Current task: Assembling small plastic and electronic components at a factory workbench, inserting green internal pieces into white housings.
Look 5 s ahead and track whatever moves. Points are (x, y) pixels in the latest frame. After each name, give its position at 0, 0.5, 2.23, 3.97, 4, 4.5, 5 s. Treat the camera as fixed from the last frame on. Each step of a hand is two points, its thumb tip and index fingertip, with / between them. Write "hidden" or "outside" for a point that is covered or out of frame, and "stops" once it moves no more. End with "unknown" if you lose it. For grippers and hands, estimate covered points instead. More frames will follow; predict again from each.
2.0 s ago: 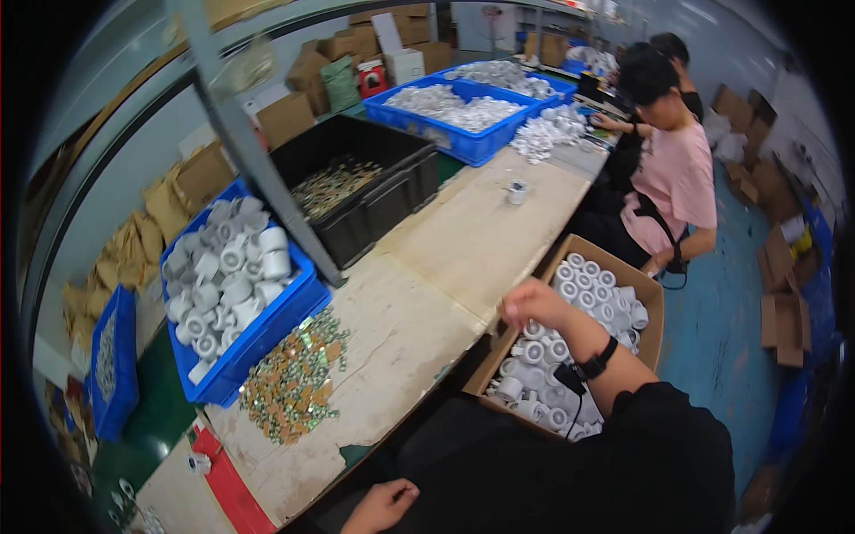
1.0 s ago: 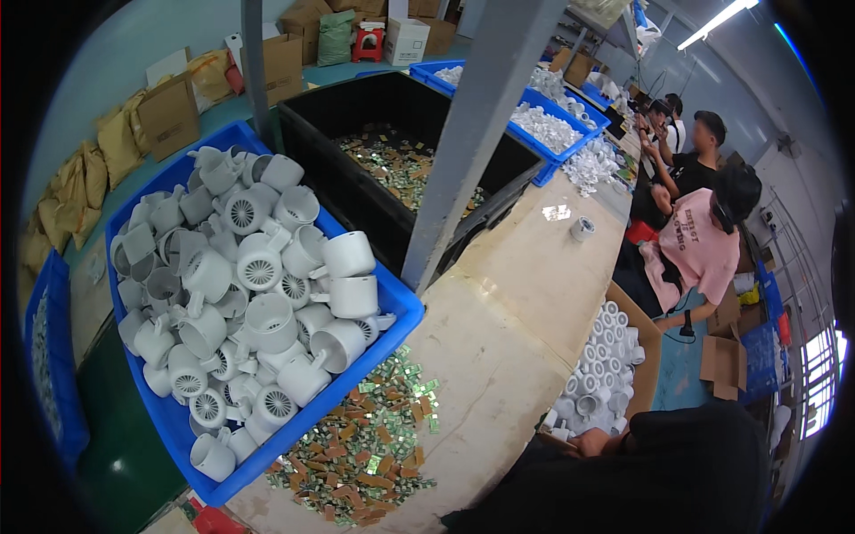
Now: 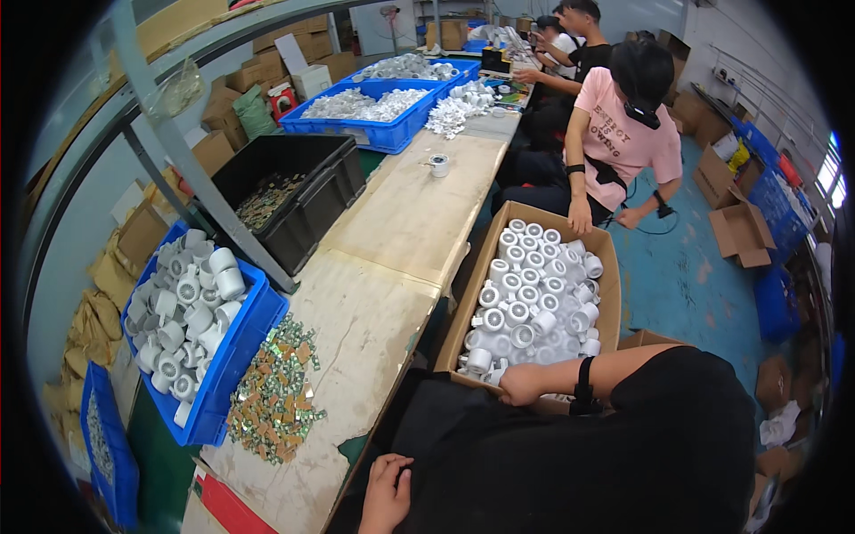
cardboard box of white housings: (534, 302) (485, 310) stops
white plastic housing: (438, 164) (438, 164) (268, 370) (278, 386) (280, 385) (268, 389) (273, 387)
left hand: (410, 471)/(409, 460) (402, 437)/(391, 442) (281, 372)/(236, 371) (241, 367)/(241, 363) (243, 367)/(243, 363) (259, 370)/(256, 368) (266, 369)/(263, 371)
right hand: (505, 403)/(516, 397) (444, 233)/(435, 233) (273, 380)/(241, 354) (284, 370)/(283, 362) (280, 366)/(279, 356) (268, 363)/(269, 360) (272, 359)/(282, 358)

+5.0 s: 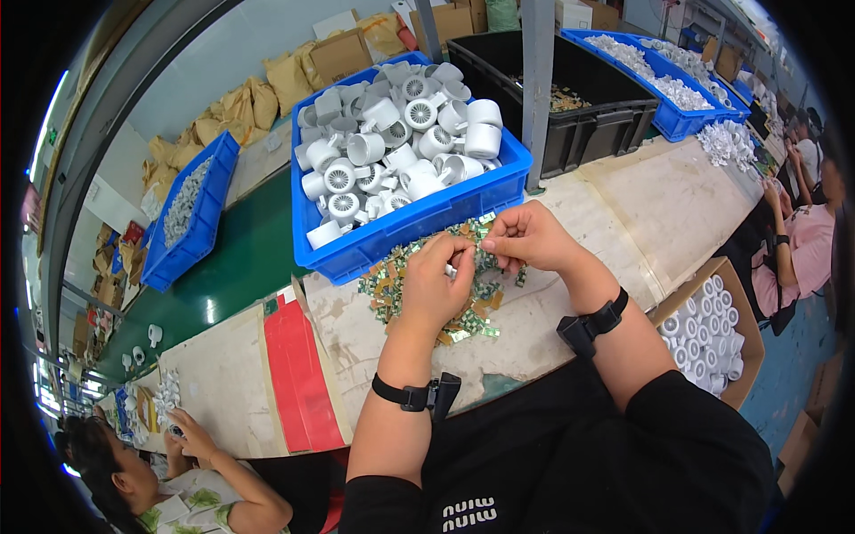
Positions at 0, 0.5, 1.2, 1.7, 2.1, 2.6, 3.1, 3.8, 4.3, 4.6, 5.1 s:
white plastic housing: hidden hidden hidden (673, 337) (513, 293) (359, 265) (384, 244) (385, 242) (379, 239) stops
left hand: (471, 251)/(467, 251) (473, 252)/(468, 255) (283, 343)/(266, 327) (312, 379)/(279, 357) (492, 324)/(468, 280) (390, 259)/(360, 237) (416, 254)/(384, 230) (420, 254)/(376, 225) (416, 245)/(371, 222) (411, 247)/(371, 229) (414, 242)/(378, 227)
right hand: (483, 245)/(492, 250) (479, 247)/(488, 254) (674, 328)/(679, 323) (666, 356)/(670, 332) (544, 296)/(523, 267) (595, 286)/(571, 290) outside outside outside outside outside

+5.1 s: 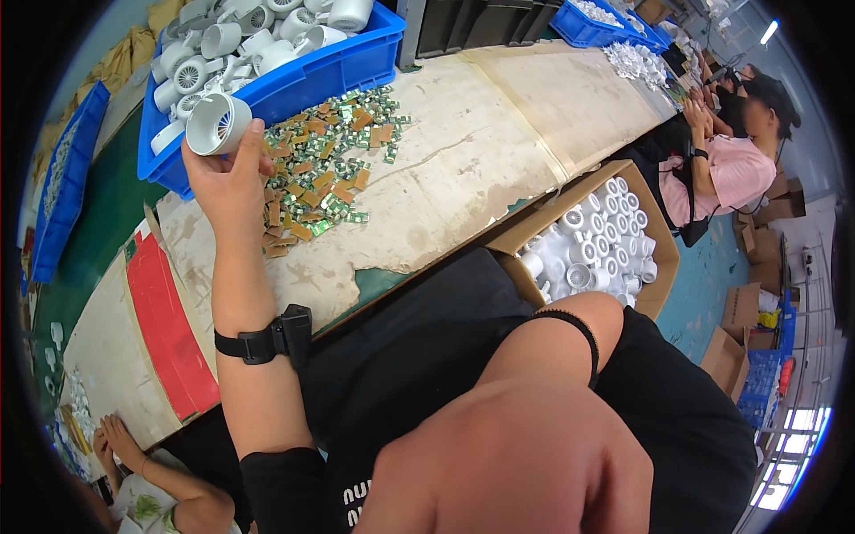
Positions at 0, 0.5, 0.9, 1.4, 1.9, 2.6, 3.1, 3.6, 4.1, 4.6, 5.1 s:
white plastic housing: (218, 123) (217, 128) (214, 135) (240, 119) (276, 126) (290, 129) (298, 135) (300, 162) (263, 178) (276, 174) (280, 174)
white plastic housing: hidden hidden hidden (612, 85) (601, 71) hidden hidden hidden hidden hidden hidden
small green circuit board: hidden hidden hidden hidden hidden hidden hidden hidden (354, 177) (347, 122) (330, 148)
left hand: (263, 120)/(224, 113) (264, 118)/(225, 112) (256, 124)/(224, 110) (215, 152)/(233, 110) (300, 169)/(274, 128) (331, 159)/(309, 108) (341, 157)/(312, 103) (283, 142)/(285, 114) (234, 141)/(240, 133) (315, 154)/(315, 150) (320, 161)/(320, 157)
right hand: outside (615, 516)/(622, 533) (651, 490)/(648, 475) (594, 94)/(617, 90) (585, 72)/(602, 68) (335, 149)/(314, 98) (340, 168)/(319, 115) (327, 204)/(314, 115) (363, 186)/(354, 175) (344, 123)/(357, 121) (335, 143)/(349, 142)

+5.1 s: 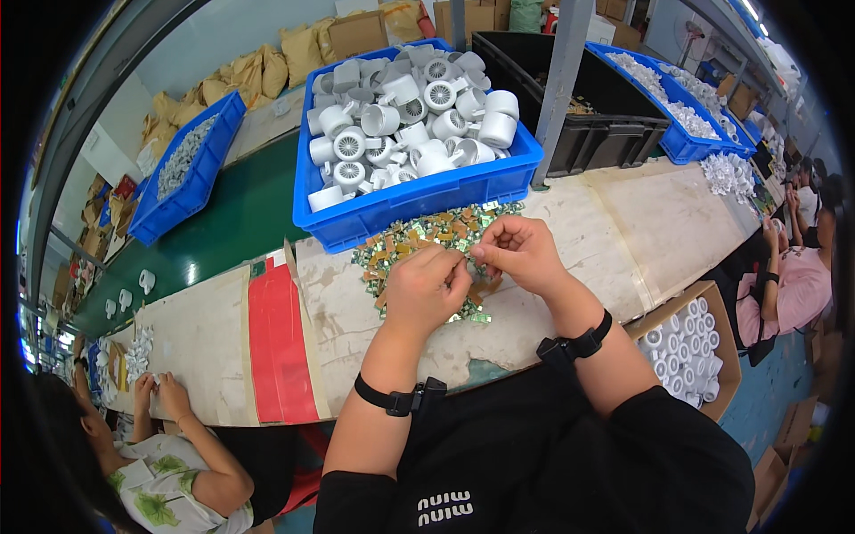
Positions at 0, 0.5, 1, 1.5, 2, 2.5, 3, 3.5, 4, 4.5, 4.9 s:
white plastic housing: (439, 278) (442, 278) (447, 284) (315, 326) (232, 350) hidden hidden hidden hidden hidden hidden
white plastic housing: hidden hidden hidden hidden hidden hidden hidden (562, 227) (539, 214) (539, 214) (542, 207)
left hand: (460, 263)/(461, 260) (467, 262)/(465, 263) (469, 264)/(467, 263) (320, 293)/(317, 288) (289, 316)/(271, 291) (427, 243)/(433, 229) (420, 253)/(424, 251) (402, 249)/(407, 245) (424, 258)/(429, 253) (430, 265)/(440, 259) (548, 244)/(552, 224)
right hand: (474, 251)/(485, 252) (481, 256)/(487, 259) (480, 258)/(486, 260) (634, 288)/(637, 297) (634, 349)/(663, 321) (642, 342)/(669, 316) (658, 347)/(675, 321) (556, 237)/(559, 190) (692, 307)/(708, 300) (672, 343)/(704, 332) (672, 348)/(699, 335)

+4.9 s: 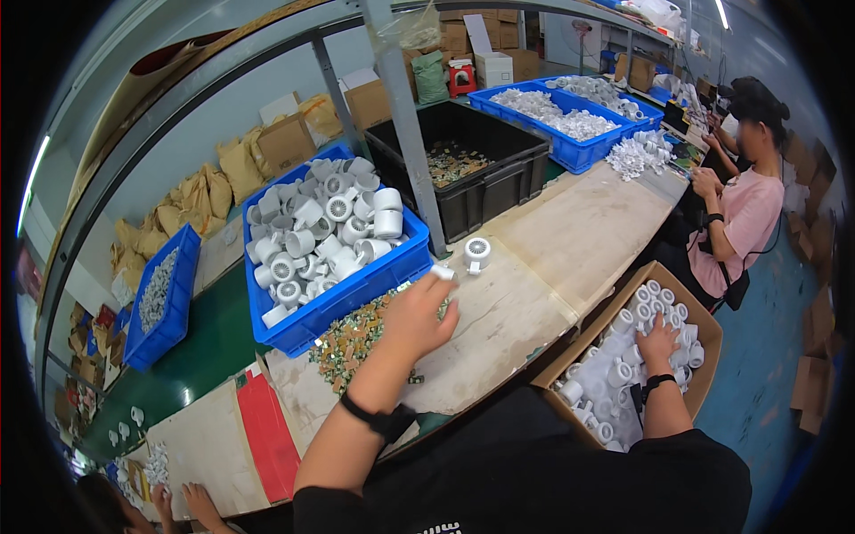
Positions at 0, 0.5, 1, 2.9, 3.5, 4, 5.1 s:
white plastic housing: (477, 252) (476, 248) (388, 291) hidden hidden hidden hidden
white plastic housing: hidden hidden hidden (614, 213) (605, 205) (413, 239) (354, 334)
left hand: (452, 304)/(450, 286) (491, 255)/(463, 241) (408, 295)/(374, 279) (477, 470)/(463, 462) (346, 325)/(336, 315) (369, 268)/(356, 246) (364, 336)/(351, 304)
right hand: (638, 337)/(661, 313) (640, 339)/(662, 316) (645, 345)/(664, 317) (354, 232)/(328, 192) (601, 218)/(600, 193) (418, 258)/(416, 219) (379, 338)/(360, 293)

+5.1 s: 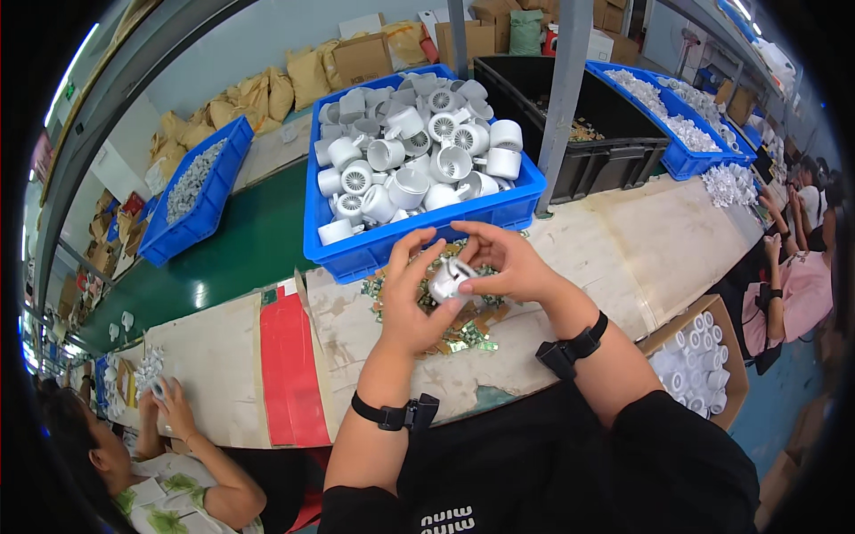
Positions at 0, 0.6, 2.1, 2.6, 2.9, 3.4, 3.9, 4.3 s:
white plastic housing: (450, 282) (416, 289) (428, 298) (431, 295) (432, 295) (430, 297) (433, 298) hidden
small green circuit board: hidden hidden (468, 252) (462, 263) (458, 266) (463, 273) (465, 274) (454, 269)
left hand: (451, 284)/(444, 242) (383, 249)/(396, 240) (446, 274)/(446, 272) (448, 270)/(447, 268) (448, 273)/(448, 268) (452, 274)/(452, 270) (459, 278)/(457, 278) (436, 276)/(434, 277)
right hand: (462, 289)/(451, 231) (472, 272)/(468, 268) (474, 257)/(477, 255) (465, 261)/(464, 258) (467, 263)/(466, 265) (471, 261)/(473, 267) (473, 267)/(475, 271) (477, 271)/(472, 267)

